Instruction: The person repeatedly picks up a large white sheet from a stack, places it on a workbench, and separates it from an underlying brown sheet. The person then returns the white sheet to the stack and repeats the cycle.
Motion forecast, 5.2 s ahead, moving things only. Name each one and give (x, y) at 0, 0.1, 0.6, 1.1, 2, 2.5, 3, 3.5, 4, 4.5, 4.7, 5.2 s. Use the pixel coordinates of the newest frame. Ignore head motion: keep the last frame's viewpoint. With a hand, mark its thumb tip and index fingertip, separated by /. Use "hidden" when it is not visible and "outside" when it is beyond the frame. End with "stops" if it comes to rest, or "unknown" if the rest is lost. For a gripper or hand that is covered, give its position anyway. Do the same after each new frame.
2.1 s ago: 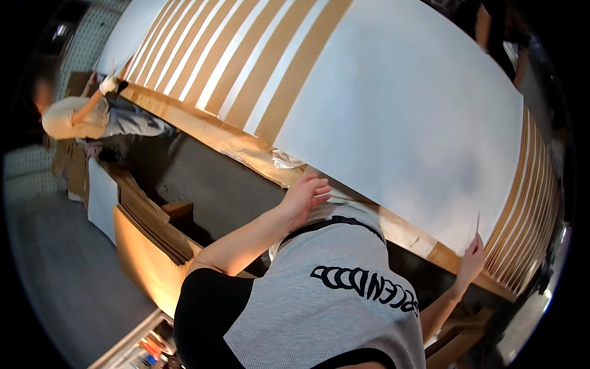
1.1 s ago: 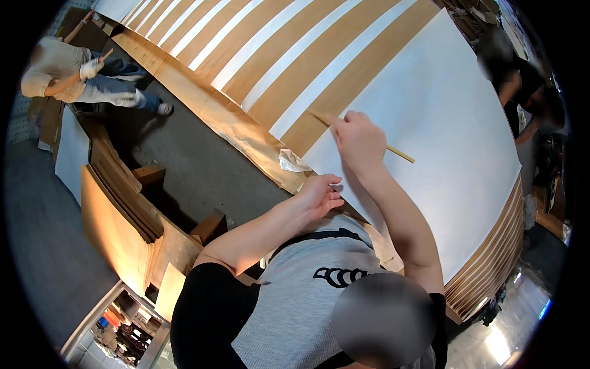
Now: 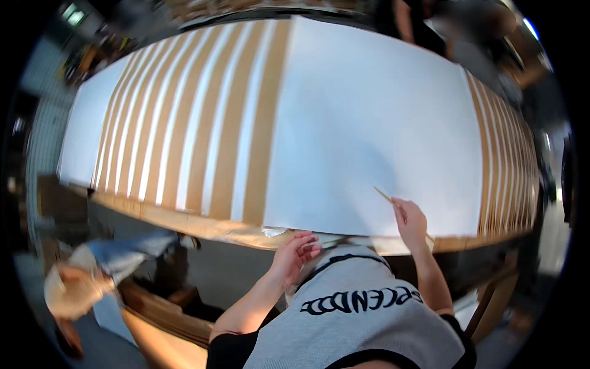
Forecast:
thin bamboo stick: (402, 210) (419, 226) (437, 258) (448, 254) (439, 308) (413, 326) (467, 298) (486, 286) (491, 291) (499, 292) (505, 294) (503, 297)
left hand: (304, 237)/(309, 234) (325, 236)/(327, 228) (354, 231)/(360, 225) (346, 219)/(350, 215) unknown
right hand: (395, 206)/(393, 200) (413, 216)/(412, 211) (439, 244)/(438, 244) (451, 243)/(449, 243) (444, 301)/(442, 299) (415, 324)/(413, 324) (469, 296)/(466, 296) (487, 285)/(485, 285) (492, 291)/(490, 290) (500, 292)/(498, 292) (505, 294)/(504, 294) (504, 296)/(503, 297)

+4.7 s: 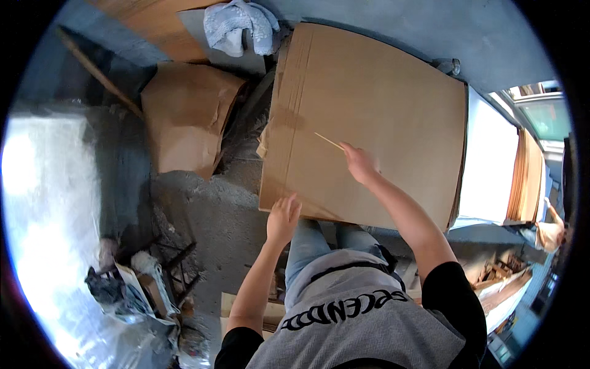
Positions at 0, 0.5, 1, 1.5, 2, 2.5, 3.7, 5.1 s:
thin bamboo stick: (345, 150) (340, 135) (323, 144) (338, 164) (324, 168) (332, 171) (428, 213) (381, 200)
batch of brown paper sheets: (369, 125) (369, 125) (376, 134) (376, 143) (379, 147) (375, 156) (369, 172) (370, 144)
left hand: (298, 208)/(293, 195) (284, 216)/(287, 203) (283, 210)/(288, 202) (274, 207)/(277, 201) (286, 177)/(282, 173) (288, 187)/(286, 190) (337, 220)/(338, 221) (350, 221)/(350, 226)
right hand: (348, 153)/(341, 145) (339, 139)/(329, 129) (336, 151)/(328, 140) (337, 169)/(330, 158) (326, 174)/(318, 164) (333, 174)/(328, 167) (430, 218)/(427, 211) (388, 207)/(386, 201)

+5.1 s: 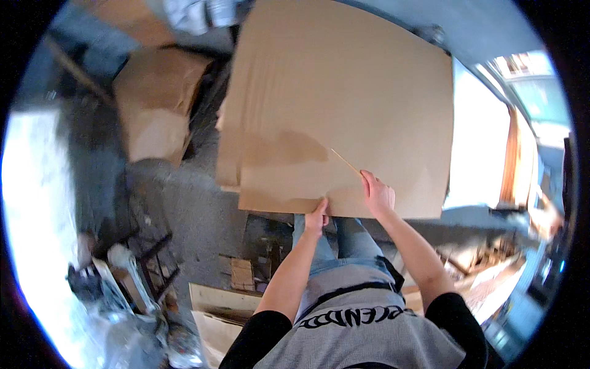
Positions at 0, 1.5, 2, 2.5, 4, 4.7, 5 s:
thin bamboo stick: (358, 173) (471, 181) (300, 161) (293, 180) (425, 223) (420, 230) (418, 231)
large white sheet: (478, 143) (504, 148) (412, 145) (371, 116) (376, 137) (363, 147) (363, 150)
batch of brown paper sheets: (346, 115) (356, 114) (287, 92) (251, 157) (254, 148) (248, 153) (247, 154)
left hand: (324, 199)/(325, 205) (301, 201)/(299, 209) (318, 195)/(318, 201) (317, 196)/(318, 195) (269, 189)/(266, 195) (257, 199)/(260, 205) (256, 198)/(261, 204)
right hand: (366, 181)/(364, 173) (469, 177)/(466, 177) (312, 167)/(314, 151) (297, 189)/(301, 185) (430, 206)/(429, 209) (426, 215)/(423, 217) (425, 215)/(423, 217)

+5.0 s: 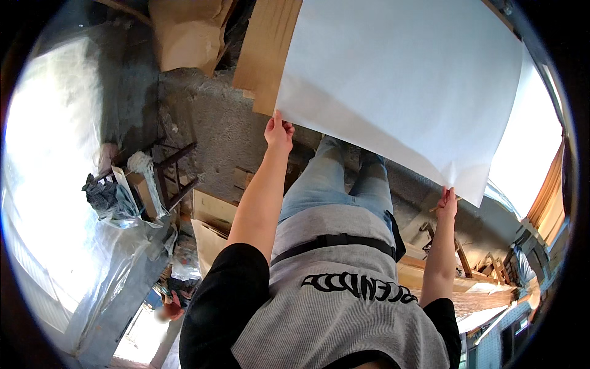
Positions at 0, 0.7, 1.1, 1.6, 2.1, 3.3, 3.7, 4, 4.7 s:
thin bamboo stick: (442, 203) (425, 182) (422, 183) (445, 172) (504, 297) (484, 359) outside outside (466, 306)
large white sheet: (399, 78) (404, 74) (410, 70) (470, 95) hidden (495, 328) outside (498, 359) (455, 321)
batch of brown paper sheets: (276, 65) (280, 0) outside outside (529, 293) (521, 329) (488, 359) (473, 365) (466, 320)
left hand: (276, 110)/(280, 117) (301, 109)/(306, 115) (291, 106)/(296, 112) (332, 35)/(326, 36) unknown
right hand: (454, 189)/(450, 189) (423, 173)/(415, 177) (417, 172)/(412, 174) (444, 172)/(432, 175) (506, 294)/(505, 288) (485, 362)/(491, 357) outside outside (463, 310)/(459, 306)

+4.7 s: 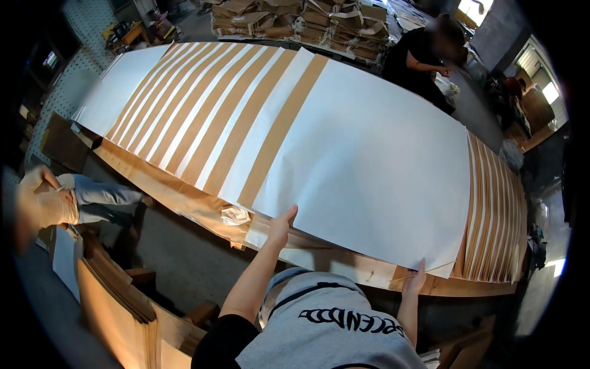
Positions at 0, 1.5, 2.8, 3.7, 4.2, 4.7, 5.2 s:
thin bamboo stick: (424, 272) (425, 268) (420, 270) (422, 266) (423, 265) (426, 274) (411, 284)
large white sheet: (369, 166) (357, 179) (363, 178) (362, 182) (369, 189) stops
batch of brown paper sheets: (283, 129) (259, 150) (263, 144) (273, 143) (301, 122) (301, 126) (319, 115)
left hand: (295, 208)/(295, 206) (243, 205)/(245, 215) (277, 221)/(282, 203) (290, 228)/(295, 210) (298, 232)/(306, 220) stops
right hand: (426, 262)/(422, 256) (427, 257)/(421, 254) (422, 258)/(415, 262) (418, 258)/(409, 265) (421, 259)/(413, 261) (423, 267)/(415, 266) (424, 273)/(417, 274)

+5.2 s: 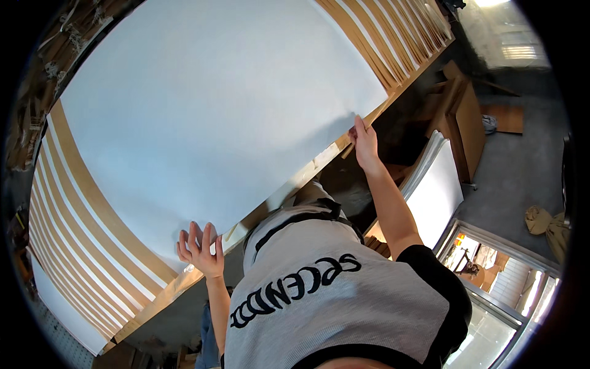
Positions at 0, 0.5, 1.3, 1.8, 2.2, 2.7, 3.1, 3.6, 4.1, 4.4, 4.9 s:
thin bamboo stick: (356, 140) (350, 142) (371, 166) (404, 168) (421, 142) (446, 112) (465, 96) (471, 112) stops
large white sheet: (212, 120) (213, 97) (217, 85) (217, 85) (217, 85) hidden hidden hidden hidden hidden hidden
left hand: (219, 237)/(209, 227) (217, 239)/(207, 229) (205, 225)/(193, 216) (374, 134)/(372, 134) (357, 113)/(354, 116) (414, 72)/(411, 74) (442, 64)/(440, 65) (463, 78)/(461, 79) (459, 69)/(458, 70) stops
right hand: (356, 118)/(350, 126) (353, 121)/(347, 130) (366, 162)/(362, 161) (404, 165)/(400, 165) (422, 139)/(418, 141) (448, 111)/(445, 112) (466, 95)/(464, 96) (472, 110)/(470, 110) stops

